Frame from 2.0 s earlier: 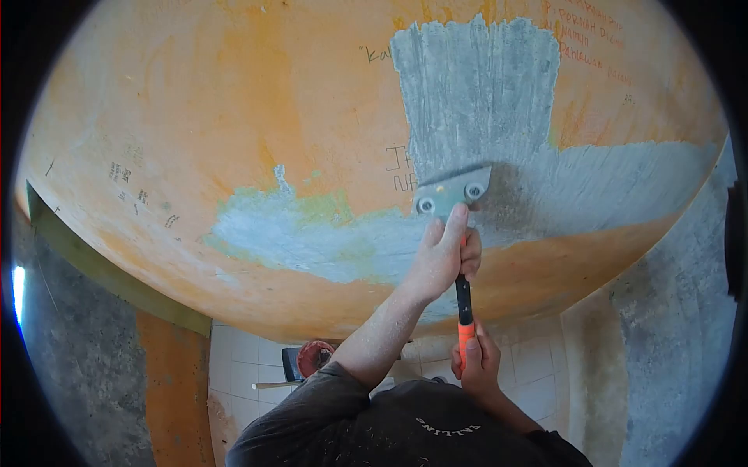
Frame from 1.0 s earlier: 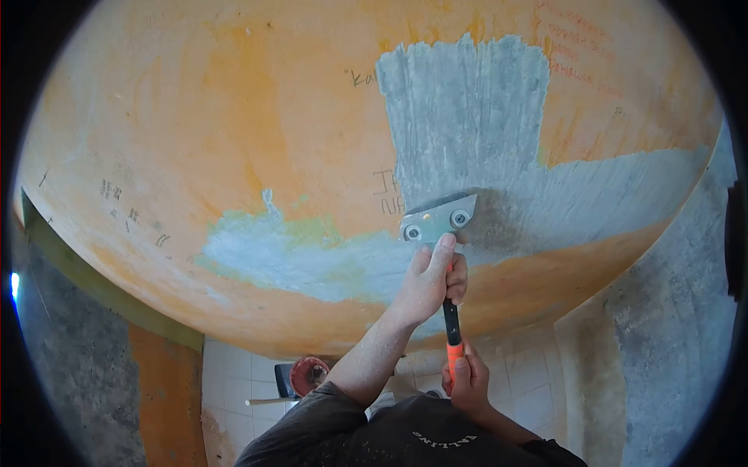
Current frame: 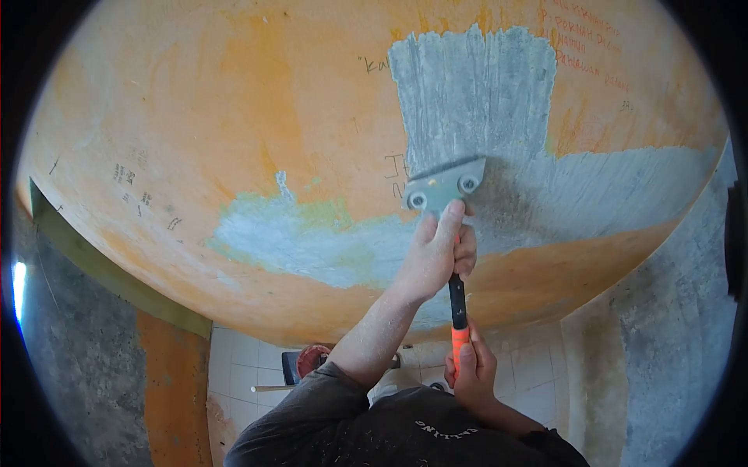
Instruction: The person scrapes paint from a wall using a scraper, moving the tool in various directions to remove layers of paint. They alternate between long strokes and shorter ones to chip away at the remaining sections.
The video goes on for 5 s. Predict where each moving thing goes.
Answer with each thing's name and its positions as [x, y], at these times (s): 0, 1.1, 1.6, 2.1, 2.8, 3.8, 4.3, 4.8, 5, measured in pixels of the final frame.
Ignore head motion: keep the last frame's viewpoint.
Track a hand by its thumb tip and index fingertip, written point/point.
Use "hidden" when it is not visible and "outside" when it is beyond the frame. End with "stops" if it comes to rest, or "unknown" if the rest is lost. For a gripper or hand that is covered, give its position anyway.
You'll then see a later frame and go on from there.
paint scraper with black and orange handle: [456, 278] [456, 261] [459, 235] [462, 237] [462, 237] [461, 211] [454, 215] [452, 234] [461, 214]
left hand: [456, 200]/[474, 218] [458, 166]/[485, 186] [454, 135]/[488, 163] [457, 132]/[494, 157] [457, 123]/[491, 143] [460, 66]/[497, 96] [461, 66]/[493, 95] [464, 94]/[494, 114] [470, 64]/[498, 89]
right hand: [465, 344]/[460, 317] [464, 334]/[461, 303] [467, 320]/[464, 284] [473, 323]/[471, 285] [473, 331]/[470, 289] [464, 326]/[467, 277] [453, 327]/[458, 275] [445, 343]/[451, 292] [451, 329]/[458, 276]

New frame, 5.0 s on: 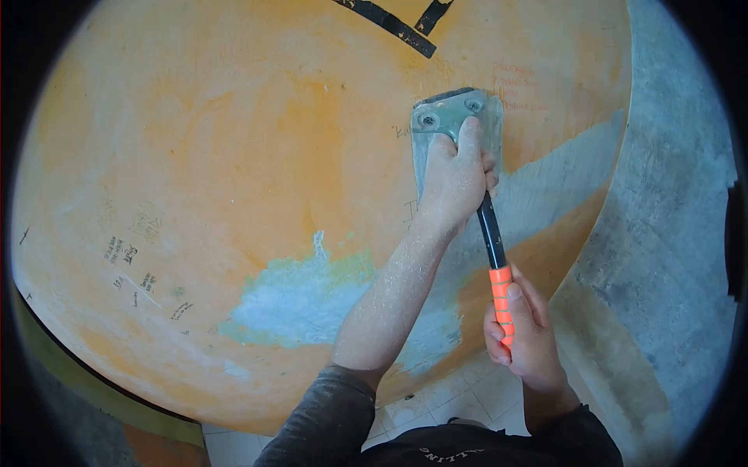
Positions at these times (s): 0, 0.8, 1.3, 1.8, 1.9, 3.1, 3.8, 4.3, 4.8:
paint scraper with black and orange handle: [487, 218] [487, 223] [488, 236] [494, 211] [495, 231] [495, 227] [493, 232] [501, 216] [491, 229]
left hand: [474, 126]/[482, 138] [477, 128]/[476, 156] [483, 142]/[479, 167] [483, 114]/[481, 143] [486, 135]/[482, 166] [497, 141]/[493, 162] [493, 138]/[489, 165] [493, 121]/[490, 144] [491, 138]/[486, 158]
right hand: [514, 286]/[491, 264] [518, 286]/[495, 266] [516, 292]/[493, 272] [522, 271]/[498, 251] [524, 287]/[499, 267] [520, 280]/[495, 262] [522, 286]/[498, 266] [528, 278]/[504, 256] [520, 285]/[496, 266]

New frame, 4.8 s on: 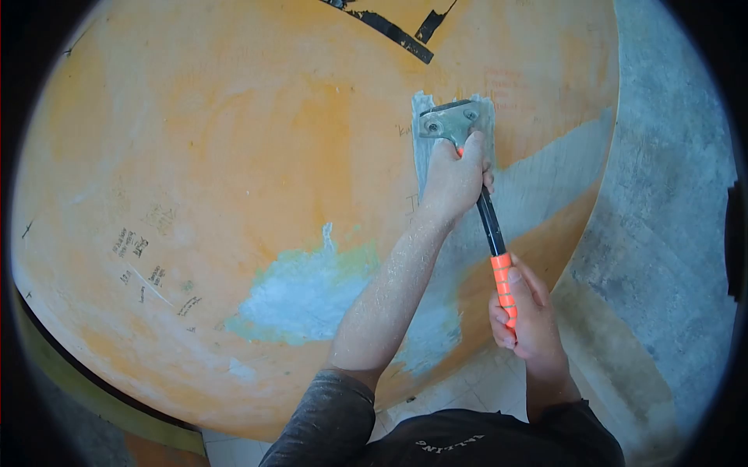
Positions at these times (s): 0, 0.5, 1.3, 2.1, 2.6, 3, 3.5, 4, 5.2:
paint scraper with black and orange handle: [487, 215] [493, 199] [487, 203] [501, 199] [499, 220] [496, 220] [501, 199] [501, 187] [498, 272]
left hand: [485, 133]/[481, 152] [483, 116]/[474, 133] [490, 125]/[484, 142] [493, 126]/[494, 143] [490, 143]/[491, 164] [493, 146]/[494, 166] [494, 124]/[493, 145] [492, 109]/[492, 126] [470, 230]/[498, 233]
right hand: [517, 263]/[494, 250] [525, 255]/[503, 238] [512, 260]/[491, 243] [530, 250]/[508, 239] [525, 268]/[506, 258] [522, 272]/[501, 261] [526, 249]/[508, 238] [529, 235]/[508, 225] [507, 324]/[521, 305]

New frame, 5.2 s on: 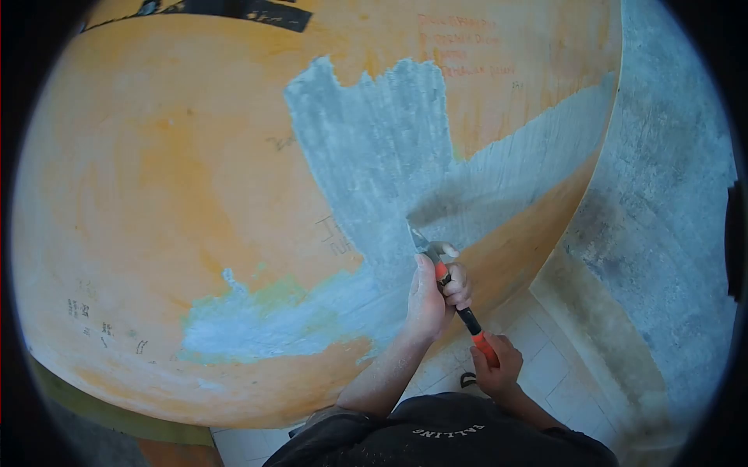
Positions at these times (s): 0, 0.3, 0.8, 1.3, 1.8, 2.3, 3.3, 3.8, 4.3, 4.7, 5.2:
paint scraper with black and orange handle: [456, 298] [482, 258] [474, 258] [494, 246] [483, 250] [499, 238] [503, 220] [503, 227] [488, 245] stops
left hand: [413, 252]/[455, 251] [434, 228]/[482, 218] [442, 246]/[467, 225] [448, 216]/[476, 202] unknown
right hand: [471, 350]/[487, 333] [513, 312]/[531, 295] [515, 297]/[512, 275] [541, 270]/[505, 277] [539, 266]/[503, 274] [542, 261]/[505, 271] [543, 253]/[505, 257] [548, 265]/[507, 269] [526, 307]/[526, 286] [533, 308]/[528, 289] [532, 309]/[530, 289]

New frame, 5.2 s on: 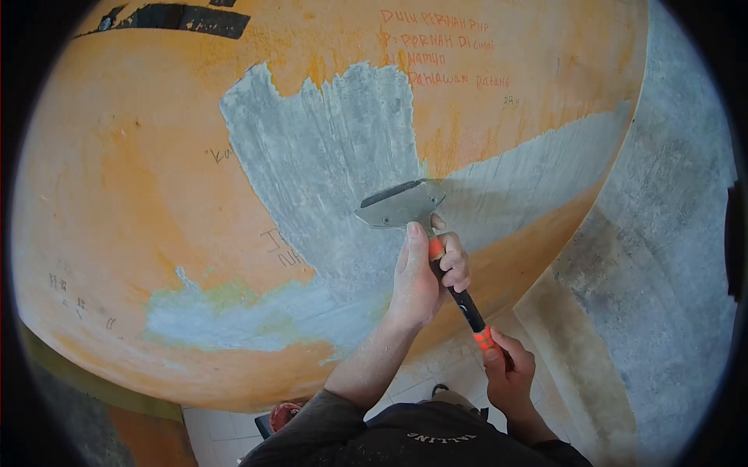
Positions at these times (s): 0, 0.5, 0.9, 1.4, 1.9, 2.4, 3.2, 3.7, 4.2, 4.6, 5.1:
paint scraper with black and orange handle: [448, 278] [454, 270] [452, 278] [466, 244] [464, 269] [460, 270] [468, 254] [460, 259] [468, 246] [473, 242] [471, 249]
left hand: [404, 222]/[447, 223] [407, 209]/[452, 214] [404, 209]/[450, 220] [399, 154]/[454, 174] [411, 195]/[455, 208] [408, 192]/[452, 205] [413, 177]/[458, 193] [404, 189]/[450, 198] [406, 170]/[459, 192] [410, 161]/[462, 214] [411, 162]/[457, 190]
right hand: [490, 351]/[491, 329] [499, 350]/[498, 327] [499, 351]/[497, 329] [510, 327]/[508, 302] [512, 345]/[509, 322] [504, 343]/[502, 318] [515, 334]/[512, 311] [506, 339]/[504, 317] [525, 329]/[521, 306] stops

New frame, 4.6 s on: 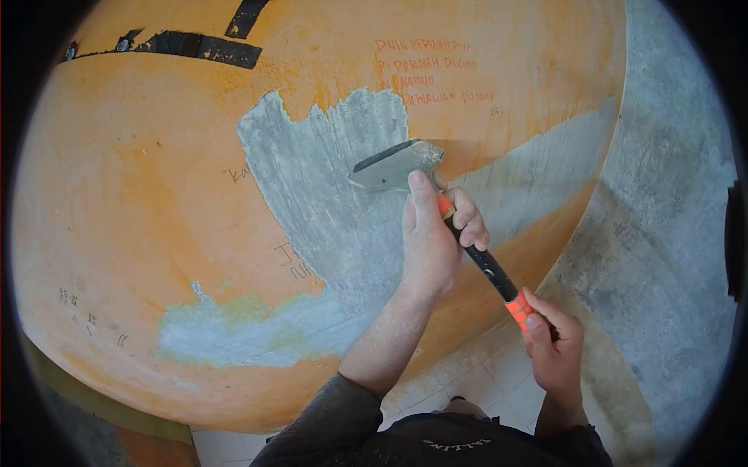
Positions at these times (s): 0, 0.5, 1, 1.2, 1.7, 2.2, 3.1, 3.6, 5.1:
paint scraper with black and orange handle: [470, 243] [468, 250] [468, 254] [477, 234] [478, 241] [478, 248] [476, 233] [488, 219] [482, 276]
left hand: [408, 174]/[458, 217] [409, 175]/[452, 197] [408, 177]/[453, 190] [405, 151]/[451, 164] [412, 156]/[454, 174] [406, 159]/[451, 173] [408, 143]/[449, 161] [404, 117]/[448, 134] [471, 224]/[480, 226]
right hand: [530, 319]/[524, 297] [527, 323]/[521, 301] [528, 324]/[522, 301] [539, 311]/[533, 285] [534, 311]/[530, 285] [534, 320]/[529, 295] [538, 307]/[530, 282] [548, 300]/[541, 274] [502, 308]/[476, 332]

